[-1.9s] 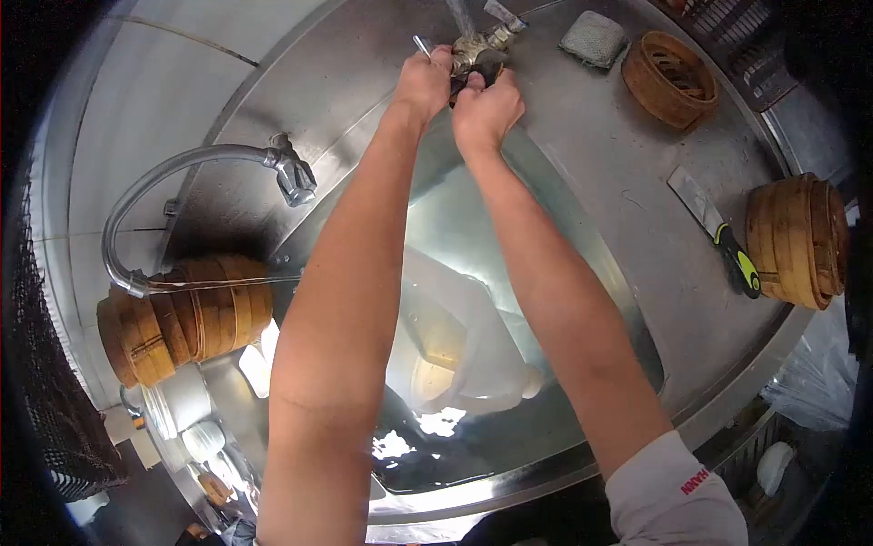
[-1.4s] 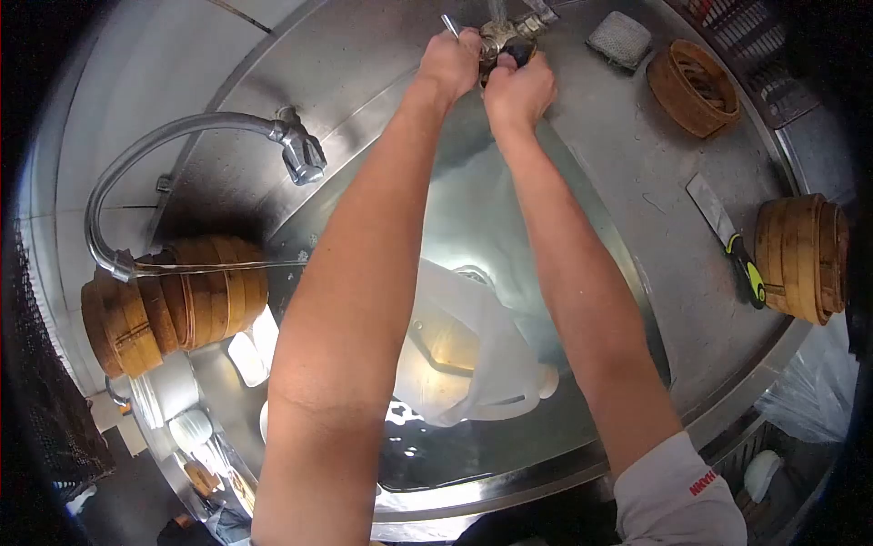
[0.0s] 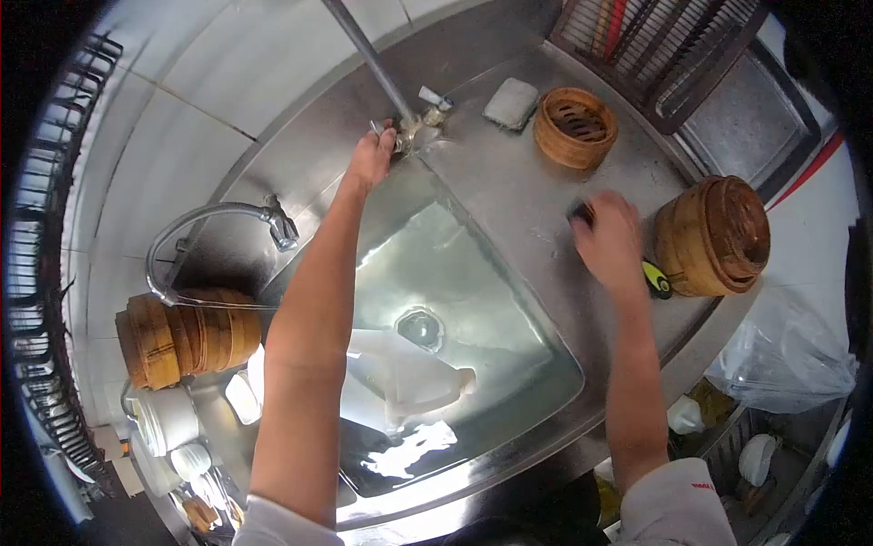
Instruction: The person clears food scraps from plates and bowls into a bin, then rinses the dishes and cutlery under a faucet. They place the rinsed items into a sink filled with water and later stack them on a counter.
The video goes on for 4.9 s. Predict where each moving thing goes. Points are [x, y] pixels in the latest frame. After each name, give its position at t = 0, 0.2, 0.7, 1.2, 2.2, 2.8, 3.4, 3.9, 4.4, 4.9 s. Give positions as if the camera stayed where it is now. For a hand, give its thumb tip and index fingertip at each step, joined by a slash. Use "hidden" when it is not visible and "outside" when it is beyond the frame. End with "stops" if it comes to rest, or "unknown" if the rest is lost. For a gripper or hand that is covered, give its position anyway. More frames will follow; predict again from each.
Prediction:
dark scouring pad: [580, 214] [612, 280] [623, 313] [614, 405] [662, 434] hidden hidden hidden hidden hidden
scraper with black and green handle: [649, 273] [637, 277] [604, 289] [605, 370] [641, 432] hidden hidden hidden hidden hidden
grey-green sponge: [511, 104] [511, 104] [511, 94] [602, 335] [647, 401] hidden hidden hidden hidden hidden
left hand: [393, 131]/[392, 131] [381, 149]/[363, 135] [524, 117]/[523, 93] [589, 348]/[593, 316] [661, 416]/[668, 379] [665, 409]/[676, 376] [478, 445]/[469, 426] [279, 535]/[275, 528] [242, 532]/[244, 529] [233, 545]/[235, 542]
right hand: [580, 224]/[587, 205] [617, 288]/[625, 267] [622, 317]/[642, 295] [632, 394]/[635, 363] [671, 434]/[669, 431] [688, 396]/[687, 393] [493, 339]/[471, 341] [352, 386]/[352, 361] [222, 512]/[220, 508] [221, 498]/[218, 498]

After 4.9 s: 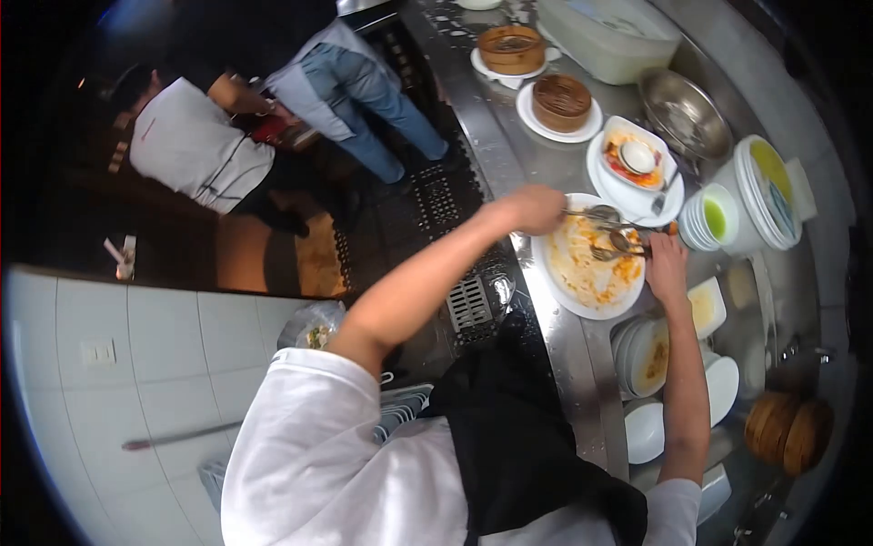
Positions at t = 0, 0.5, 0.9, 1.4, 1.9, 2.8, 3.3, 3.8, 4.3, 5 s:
bunch of metal spoons and forks: [621, 235] [636, 230] [657, 289] [651, 277] [652, 304] [601, 255] [629, 242] stops
small white sauce bowl: [637, 157] [637, 157] [637, 157] [637, 157] [636, 160] [633, 154] [648, 140] [697, 277] [706, 372] [700, 348]
left hand: [556, 220]/[556, 217] [620, 261]/[618, 256] [634, 251]/[630, 247] [619, 256]/[609, 258] [645, 147]/[652, 140] [631, 173]/[649, 152] [642, 158]/[662, 136] [712, 330]/[731, 308] [725, 361]/[723, 348] [724, 344]/[716, 327]
right hand: [653, 255]/[651, 243] [650, 266]/[646, 277] [662, 275]/[646, 287] [645, 257]/[637, 265] [642, 292]/[635, 300] [606, 275]/[618, 264] [771, 330]/[777, 334] [747, 365]/[742, 355] [719, 380]/[719, 369] [705, 358]/[708, 355]

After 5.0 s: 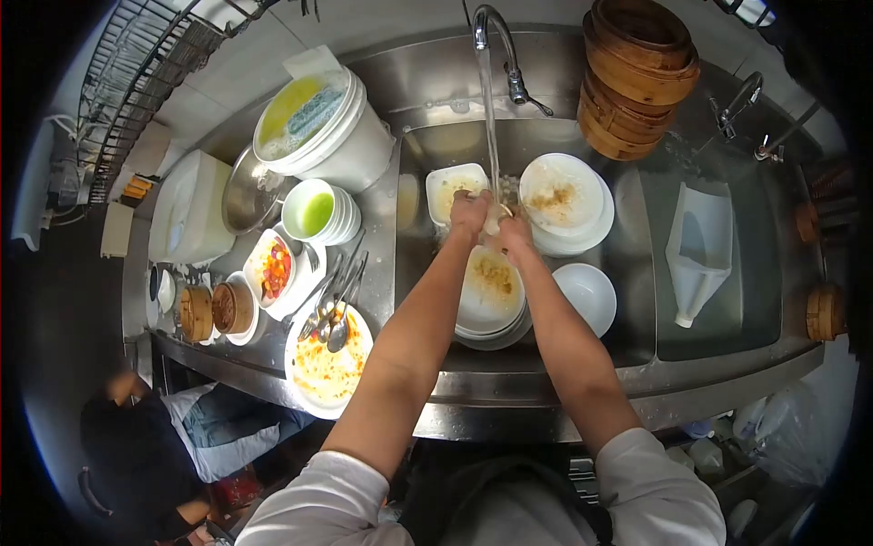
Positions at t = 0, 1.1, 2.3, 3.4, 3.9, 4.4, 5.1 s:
small white sauce bowl: [492, 217] [494, 211] [493, 174] [493, 206] [339, 80] [300, 116] hidden
left hand: [486, 190]/[471, 192] [494, 179]/[504, 188] [482, 188]/[485, 185] [494, 203]/[493, 198] [317, 91]/[317, 76] [297, 119]/[286, 110] [503, 253]/[499, 249]
right hand: [499, 218]/[504, 206] [487, 203]/[489, 181] [512, 181]/[512, 180] [504, 210]/[506, 209] [547, 238]/[544, 228] [647, 287]/[659, 282] [653, 289]/[654, 284]

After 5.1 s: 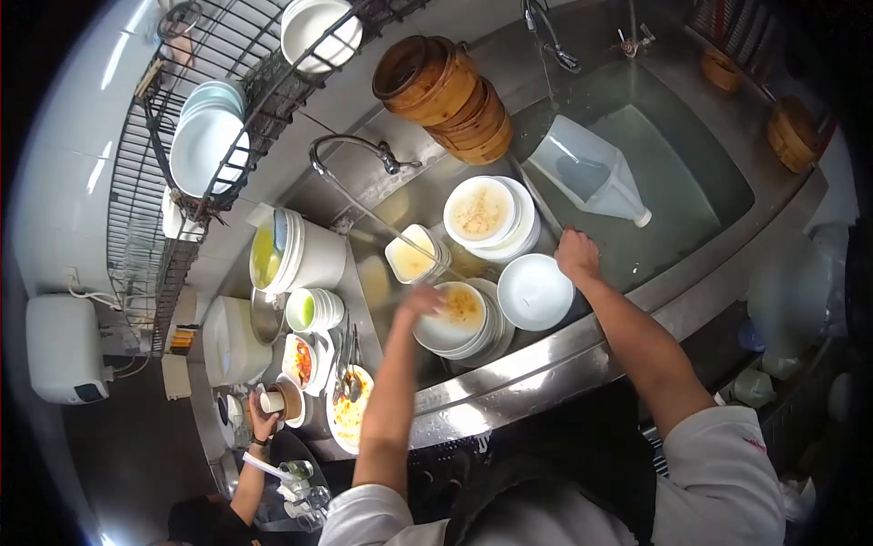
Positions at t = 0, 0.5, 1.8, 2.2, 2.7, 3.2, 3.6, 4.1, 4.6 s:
left hand: [438, 282]/[441, 280] [485, 253]/[482, 254] [367, 157]/[378, 155] [536, 326]/[521, 324] [545, 330]/[538, 330] [547, 349]/[539, 333] [549, 322]/[527, 325] [754, 194]/[744, 190] [716, 80]/[707, 73]
right hand: [566, 243]/[569, 238] [569, 240]/[568, 235] [565, 240]/[566, 231] [563, 243]/[562, 240] [591, 249]/[591, 259] [712, 169]/[709, 160] [754, 142]/[752, 143] [730, 163]/[739, 135] [730, 159]/[738, 134]

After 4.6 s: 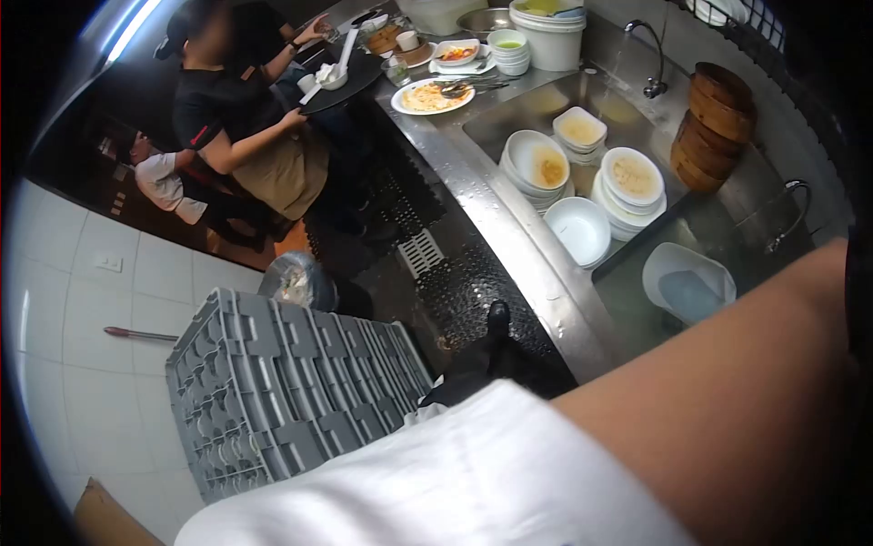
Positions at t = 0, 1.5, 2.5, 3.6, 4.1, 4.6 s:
left hand: [793, 363]/[795, 358] [531, 204]/[535, 188] [528, 203]/[532, 191] stops

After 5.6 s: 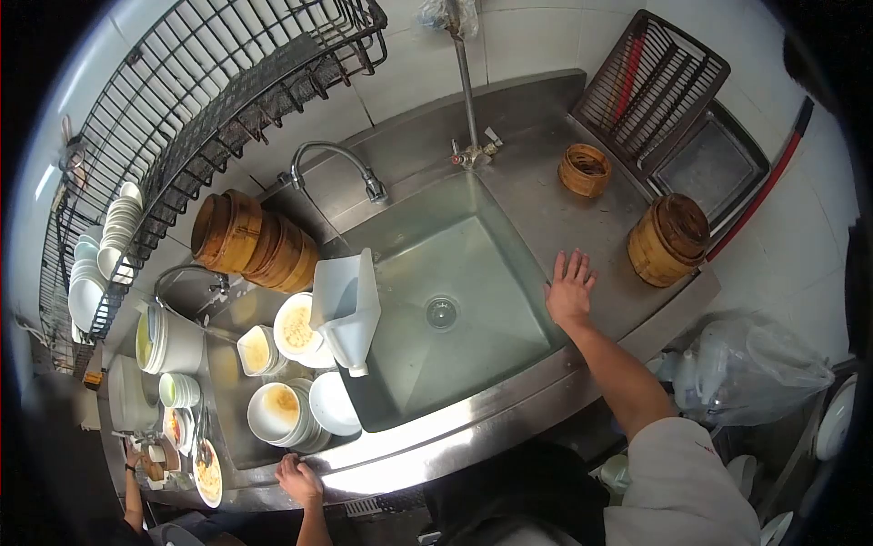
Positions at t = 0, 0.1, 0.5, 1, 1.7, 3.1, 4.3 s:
clear drinking glass with green garnish: hidden hidden hidden hidden hidden [163, 508] [124, 477]
left hand: [300, 466]/[295, 459] [299, 465]/[295, 459] [299, 466]/[296, 458] [295, 464]/[291, 457] [294, 463]/[291, 457] [233, 506]/[223, 501] [120, 472]/[126, 466]
right hand: [549, 286]/[566, 254] [548, 285]/[564, 253] [547, 285]/[561, 254] [547, 281]/[555, 252] [549, 281]/[556, 252] [273, 428]/[273, 415] [212, 441]/[217, 441]

